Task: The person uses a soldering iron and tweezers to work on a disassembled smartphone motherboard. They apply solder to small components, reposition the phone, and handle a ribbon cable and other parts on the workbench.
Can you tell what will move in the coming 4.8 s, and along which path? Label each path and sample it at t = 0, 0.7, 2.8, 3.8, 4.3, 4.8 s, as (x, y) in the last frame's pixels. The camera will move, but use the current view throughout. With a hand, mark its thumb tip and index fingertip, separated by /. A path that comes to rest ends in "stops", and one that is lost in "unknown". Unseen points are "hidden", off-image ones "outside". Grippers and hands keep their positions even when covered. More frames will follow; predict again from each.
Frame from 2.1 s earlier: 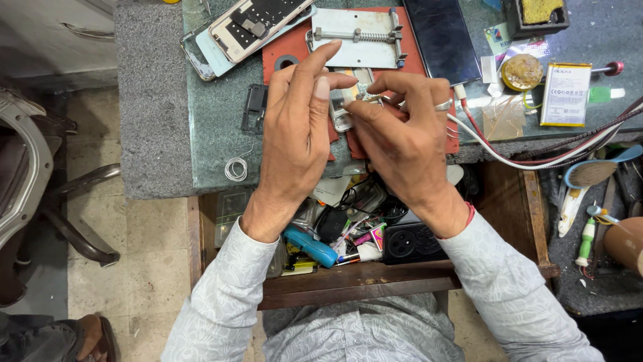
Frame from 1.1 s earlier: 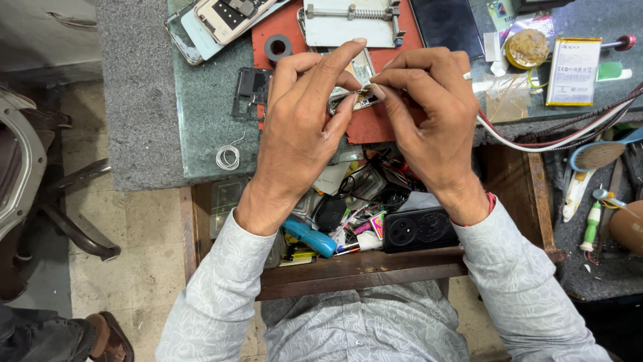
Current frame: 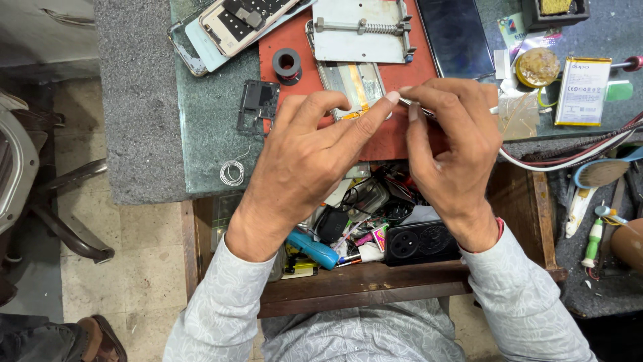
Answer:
opened smartphone chassis with orange flex cable: (352, 84) (353, 81) (350, 71) (355, 103) (374, 125) (362, 126)
metal PCB holder clamp: (361, 30) (361, 30) hidden outside stops
perforated metal tweezers: (422, 111) (401, 99) (425, 111) (431, 110) stops
white charging cable: (505, 157) (495, 136) (429, 103) (439, 101) (443, 99) (435, 99)
right hand: (420, 108)/(412, 94) (405, 132)/(398, 112) (450, 122)/(458, 104) (463, 122)/(472, 103) (468, 117)/(476, 99) (455, 108)/(455, 99)

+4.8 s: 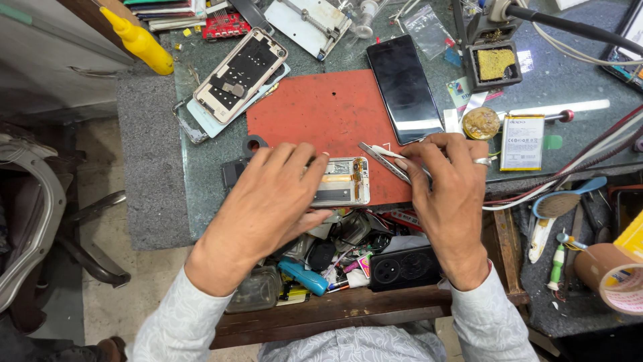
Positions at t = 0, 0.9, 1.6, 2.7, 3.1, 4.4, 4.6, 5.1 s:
opened smartphone chassis with orange flex cable: (330, 181) (318, 177) stops
white charging cable: (392, 154) (391, 185) (386, 191) (384, 191) (384, 192) (402, 169) (402, 169) (402, 180)
left hand: (325, 214)/(320, 161) (360, 221)/(339, 160) (363, 198)/(351, 173) (366, 202)/(358, 188) (366, 203)/(356, 188) (366, 208)/(353, 188) stops
right hand: (408, 161)/(407, 154) (414, 192)/(410, 186) (409, 199)/(406, 191) (405, 199)/(403, 192) (405, 198)/(402, 191) (409, 195)/(410, 185) (390, 201)/(389, 191) (420, 187)/(420, 178)

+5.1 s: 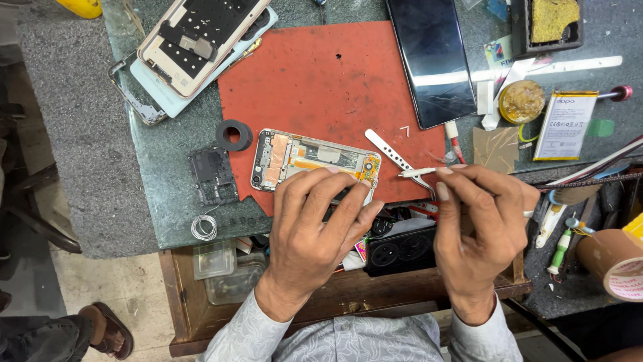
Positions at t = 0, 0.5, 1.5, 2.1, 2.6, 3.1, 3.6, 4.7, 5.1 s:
right hand: (440, 181)/(444, 172) (418, 182)/(424, 164) (391, 210)/(380, 187) (389, 215)/(380, 187) (387, 210)/(379, 186) (400, 209)/(391, 188) (418, 203)/(415, 187) (393, 206)/(380, 188) (389, 208)/(382, 193)

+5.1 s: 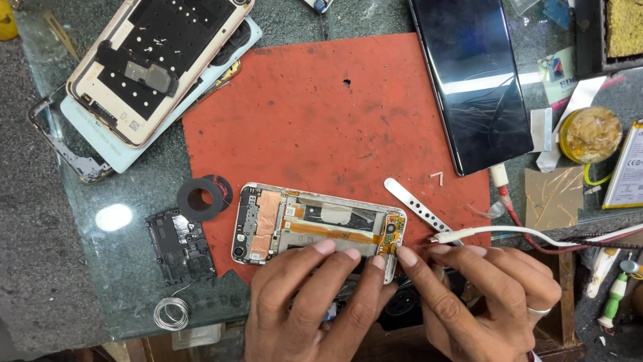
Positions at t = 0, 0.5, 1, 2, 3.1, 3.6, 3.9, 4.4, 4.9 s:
opened smartphone chassis with orange flex cable: (318, 229) (323, 229) (324, 229) (321, 215) (335, 178) (343, 183) stops
left hand: (384, 284)/(379, 268) (390, 293)/(381, 274) (391, 291)/(380, 271) outside/(291, 292) (308, 226)/(304, 158) (269, 253)/(273, 190) (249, 354)/(235, 324) (244, 337)/(243, 309) (257, 332)/(248, 296)
right hand: (413, 270)/(407, 257) (417, 272)/(408, 258) (420, 268)/(408, 257) (383, 299)/(408, 203) (425, 323)/(560, 285) (476, 185)/(485, 108) unknown

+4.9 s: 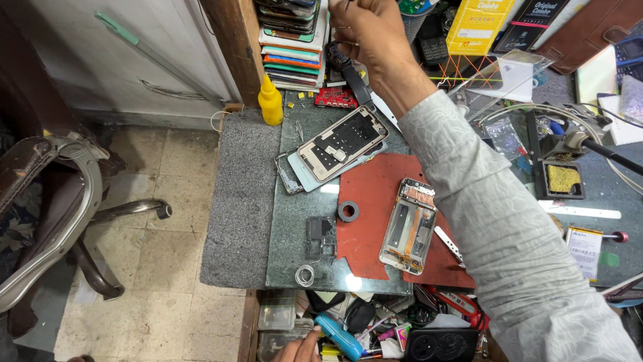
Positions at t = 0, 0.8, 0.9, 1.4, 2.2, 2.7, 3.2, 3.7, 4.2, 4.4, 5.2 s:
left hand: (329, 326)/(334, 293) (329, 317)/(335, 291) (327, 318)/(333, 291) (319, 333)/(323, 305) (319, 336)/(322, 307) (321, 339)/(322, 310) (320, 338)/(321, 308) (320, 338)/(321, 309) (320, 338)/(320, 308) (319, 338)/(320, 311) (394, 296)/(400, 271)
right hand: outside outside outside (318, 109)/(313, 100) (302, 136)/(303, 122) (301, 132)/(299, 123) (304, 133)/(303, 125) (289, 139)/(287, 129) (267, 137)/(268, 127) (269, 136)/(271, 128) (443, 255)/(441, 250)

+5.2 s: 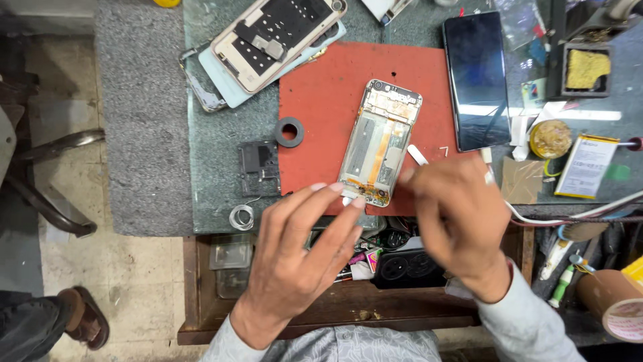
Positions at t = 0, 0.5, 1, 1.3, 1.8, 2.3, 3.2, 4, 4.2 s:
thin metal pin: hidden hidden hidden hidden (409, 215) (411, 209) (376, 209) stops
left hand: (351, 231)/(355, 203) (357, 219)/(365, 204) (355, 216)/(362, 204) (357, 217)/(362, 205) (353, 216)/(362, 204) (356, 219)/(362, 207) (361, 221)/(361, 209) stops
right hand: (414, 179)/(410, 174) (403, 206)/(377, 205) (404, 211)/(381, 208) (428, 203)/(433, 202) (413, 215)/(426, 204) (423, 213)/(415, 199) (384, 212)/(394, 194) (385, 211)/(405, 207) (387, 209)/(406, 205)

